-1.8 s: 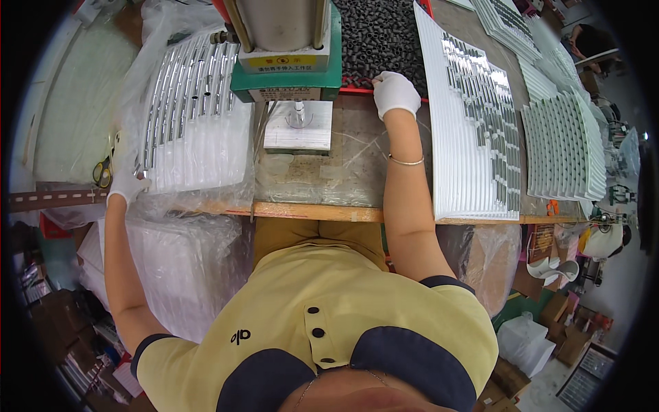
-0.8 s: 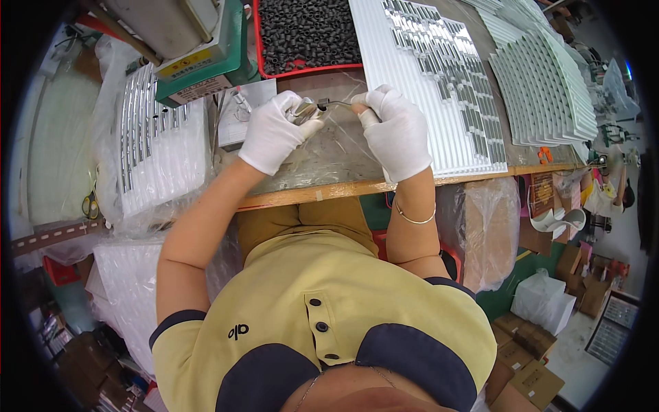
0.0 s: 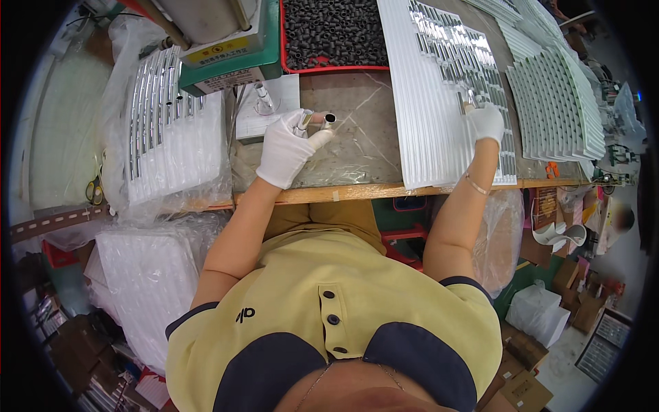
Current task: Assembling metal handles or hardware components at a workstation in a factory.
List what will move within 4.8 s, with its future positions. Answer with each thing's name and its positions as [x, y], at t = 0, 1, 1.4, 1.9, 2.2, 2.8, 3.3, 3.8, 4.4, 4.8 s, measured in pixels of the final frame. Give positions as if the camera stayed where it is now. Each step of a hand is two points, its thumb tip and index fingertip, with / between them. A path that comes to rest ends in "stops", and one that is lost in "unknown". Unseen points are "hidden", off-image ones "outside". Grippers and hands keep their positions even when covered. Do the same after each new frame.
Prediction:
metal tweezers: [472, 99] [287, 89] [276, 97] [311, 115] [305, 127] [290, 127] [322, 61] [326, 82] [332, 116] [332, 119]
bunch of chrome tubes: [313, 123] [250, 99] [213, 116] [283, 147] [280, 145] [279, 158] [119, 173] [128, 182] [130, 162] [244, 125]
short chrome tube: [264, 96] [255, 94] [217, 110] hidden hidden hidden hidden hidden hidden hidden
short chrome tube: hidden [279, 90] [262, 89] stops
left hand: [330, 134]/[322, 124] [267, 102]/[255, 93] [223, 120]/[225, 111] [298, 162]/[298, 155] [290, 162]/[281, 144] [292, 164]/[275, 163] [132, 179]/[130, 172] [138, 190]/[132, 191] [135, 168]/[123, 167] [259, 140]/[249, 117]
right hand: [464, 105]/[475, 110] [281, 101]/[289, 90] [269, 106]/[277, 83] [292, 127]/[291, 126] [291, 140]/[294, 132] [287, 147]/[289, 139] [326, 61]/[330, 59] [322, 59]/[324, 59] [341, 121]/[339, 113] [343, 127]/[340, 118]

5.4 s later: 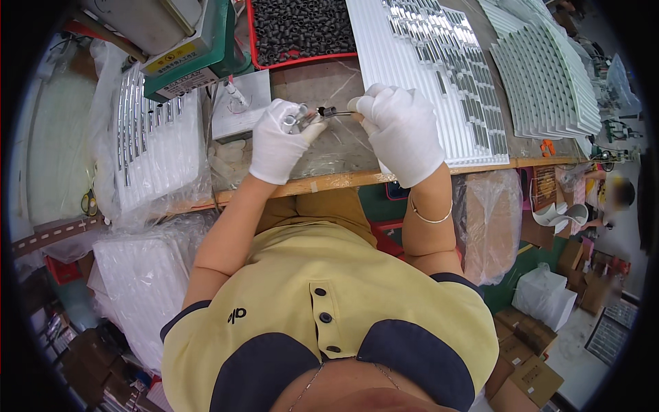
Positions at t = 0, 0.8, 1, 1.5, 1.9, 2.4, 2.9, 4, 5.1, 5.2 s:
metal tweezers: [346, 112] [341, 118] [333, 117] [445, 73] [312, 111] [288, 94] [251, 90] [279, 114] [282, 117] [284, 116]
bunch of chrome tubes: [302, 118] [299, 131] [299, 129] [275, 126] [263, 137] [224, 107] [205, 132] [243, 158] [247, 157] [249, 156]
small black plastic insert: [329, 111] [325, 121] [318, 119] hidden hidden hidden hidden hidden hidden hidden
short chrome tube: [235, 93] [235, 93] [235, 93] [235, 93] [235, 93] [233, 96] [209, 128] hidden hidden hidden
short chrome tube: hidden hidden hidden hidden [275, 118] [272, 89] [236, 89] [197, 111] stops
left hand: [324, 127]/[310, 120] [324, 133]/[311, 126] [321, 133]/[308, 126] [296, 132]/[286, 123] [287, 139]/[275, 133] [260, 110]/[236, 97] [211, 135]/[224, 130] [268, 172]/[278, 158] [275, 159]/[248, 161] [276, 158]/[249, 162]
right hand: [367, 115]/[367, 115] [359, 117]/[358, 115] [360, 114]/[357, 108] [439, 80]/[452, 82] [291, 116]/[293, 104] [269, 107]/[278, 96] [242, 101]/[252, 83] [256, 137]/[252, 140] [256, 124]/[249, 131] [258, 123]/[251, 131]

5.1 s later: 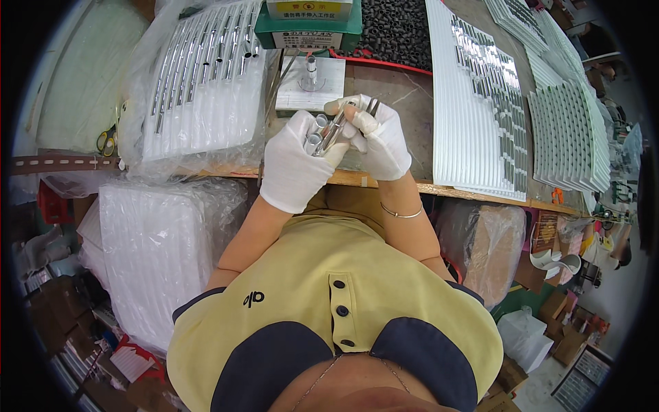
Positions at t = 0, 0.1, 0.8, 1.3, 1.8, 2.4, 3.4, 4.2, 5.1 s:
left hand: [348, 144]/[320, 138] [349, 143]/[321, 139] [349, 145]/[322, 137] [348, 146]/[333, 138] [338, 136]/[341, 132] [353, 150]/[326, 143] [347, 147]/[333, 135] [344, 147]/[339, 135] [350, 153]/[342, 145]
right hand: [348, 105]/[333, 110] [349, 105]/[334, 111] [346, 107]/[334, 111] [348, 110]/[340, 114] [352, 110]/[340, 116] [343, 116]/[343, 125] [339, 117]/[338, 123] [350, 109]/[350, 130] [346, 114]/[345, 127]

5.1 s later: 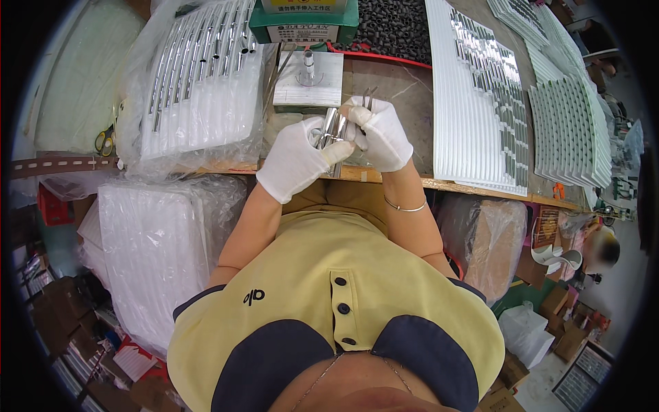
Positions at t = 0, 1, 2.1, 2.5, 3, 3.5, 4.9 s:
left hand: [349, 148]/[341, 139] [350, 144]/[342, 138] [340, 127]/[337, 139] stops
right hand: [343, 108]/[343, 121] [339, 120]/[342, 125] [343, 114]/[346, 119] [344, 115]/[345, 116] [342, 113]/[345, 119] [339, 114]/[342, 120] [338, 116]/[346, 123]

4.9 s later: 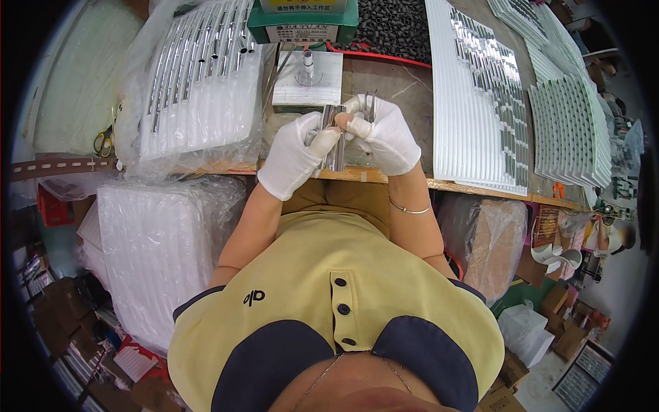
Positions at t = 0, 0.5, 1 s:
left hand: [340, 131]/[338, 134] [338, 126]/[338, 136] [350, 141]/[340, 132]

